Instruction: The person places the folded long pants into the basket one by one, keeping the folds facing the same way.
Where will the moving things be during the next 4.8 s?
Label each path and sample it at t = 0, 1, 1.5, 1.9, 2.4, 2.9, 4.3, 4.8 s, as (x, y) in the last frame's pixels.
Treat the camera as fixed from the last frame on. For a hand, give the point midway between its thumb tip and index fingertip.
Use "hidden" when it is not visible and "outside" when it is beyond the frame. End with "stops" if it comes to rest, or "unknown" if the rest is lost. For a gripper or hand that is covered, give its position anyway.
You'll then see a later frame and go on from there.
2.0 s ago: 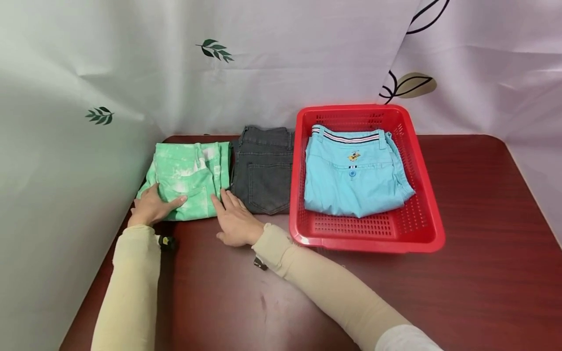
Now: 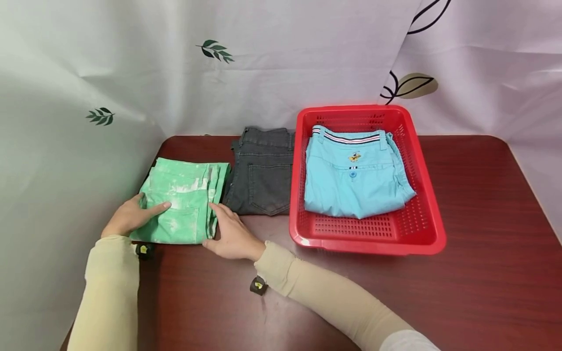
green and white tie-dye pants: (180, 201) (179, 213) (178, 216) (177, 217) (176, 219) (174, 222) (166, 215) (167, 211)
left hand: (142, 199) (141, 214) unknown
right hand: (199, 222) (205, 218) (208, 217) (207, 217) (204, 222) (203, 221) (202, 212) (207, 206)

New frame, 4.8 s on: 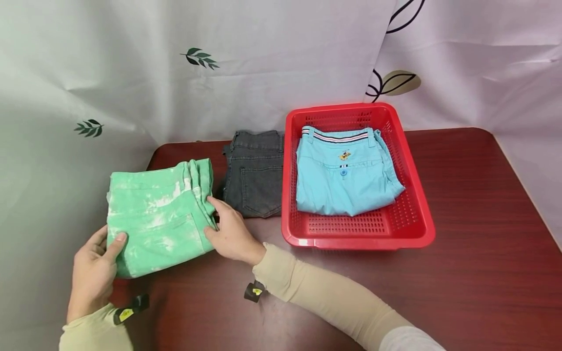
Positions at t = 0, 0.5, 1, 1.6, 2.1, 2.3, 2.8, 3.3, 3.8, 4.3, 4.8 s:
green and white tie-dye pants: (160, 218) (160, 215) (163, 209) (168, 200) (178, 192) (182, 189) (194, 182) (214, 176) (232, 171) (253, 163) (270, 155)
left hand: (110, 229) (108, 225) (112, 220) (119, 213) (130, 206) (133, 203) (145, 196) (163, 187) (182, 181) (200, 172) (216, 163)
right hand: (199, 211) (206, 207) (206, 198) (217, 193) (227, 187) (231, 184) (245, 179) (265, 173) (282, 169) (302, 159) (321, 152)

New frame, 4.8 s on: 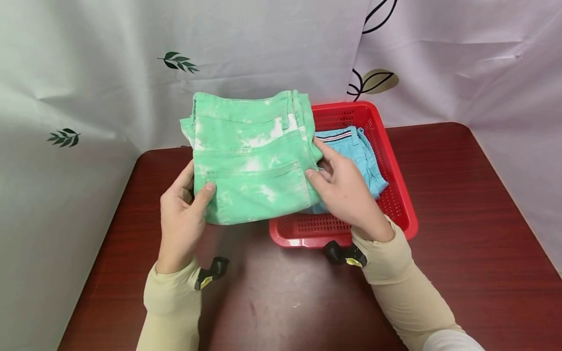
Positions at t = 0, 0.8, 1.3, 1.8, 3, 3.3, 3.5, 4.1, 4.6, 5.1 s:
green and white tie-dye pants: (254, 157) (284, 151) (301, 148) (315, 148) (335, 149) (332, 151) (332, 152) (332, 155) stops
left hand: (199, 167) (230, 164) (247, 162) (262, 158) (290, 152) (291, 154) (292, 156) (292, 158) (291, 157) (299, 165)
right hand: (304, 151) (336, 144) (353, 143) (365, 142) (381, 139) (378, 137) (377, 136) (371, 146) (367, 148) (365, 159)

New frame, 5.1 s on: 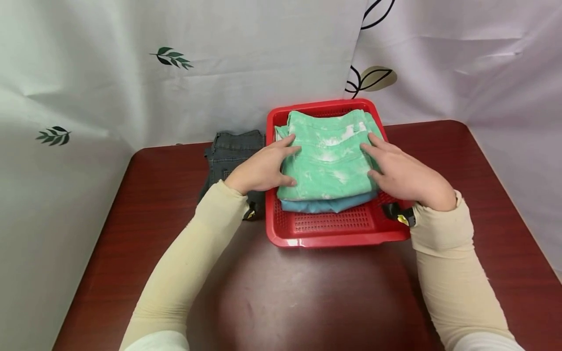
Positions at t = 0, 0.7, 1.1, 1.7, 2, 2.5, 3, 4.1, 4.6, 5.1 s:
left hand: (295, 164) (295, 171) (294, 171) (279, 165) (265, 163) (240, 161) (221, 166) (217, 179) (215, 180) (213, 182)
right hand: (363, 158) (361, 166) (361, 167) (355, 168) (347, 168) (328, 179) (298, 187) (233, 219) (218, 234) (214, 239)

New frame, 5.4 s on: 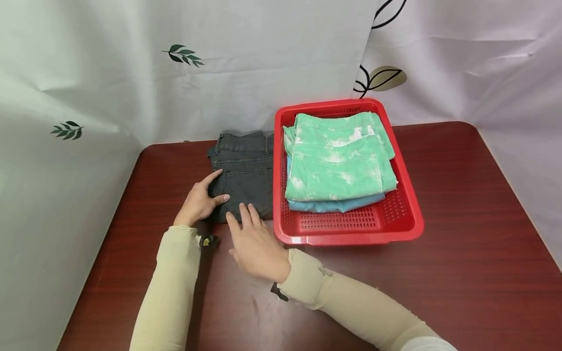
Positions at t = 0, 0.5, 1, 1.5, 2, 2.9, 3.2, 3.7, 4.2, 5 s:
dark gray jeans: (241, 177) (238, 182) (230, 189) (228, 190) (227, 189) (226, 195) (226, 195) (226, 197) (222, 195) (217, 196)
right hand: (223, 235) (233, 230) (232, 224) (240, 207) (245, 199) (244, 203) (246, 202) (248, 202) (246, 202) (242, 203)

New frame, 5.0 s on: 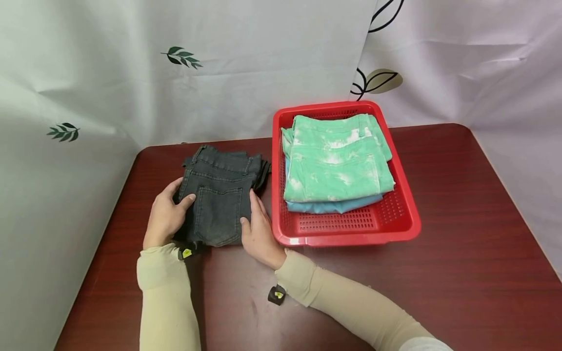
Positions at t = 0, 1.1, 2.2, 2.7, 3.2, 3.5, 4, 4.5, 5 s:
dark gray jeans: (219, 197) (214, 193) (210, 188) (211, 184) (213, 178) (217, 175) (227, 171) (240, 163) (251, 157)
left hand: (179, 185) (172, 180) (165, 176) (167, 173) (169, 169) (173, 167) (182, 164) (194, 159) (205, 155)
right hand: (241, 204) (237, 203) (236, 200) (238, 194) (246, 187) (251, 182) (263, 174) (278, 164) (291, 157)

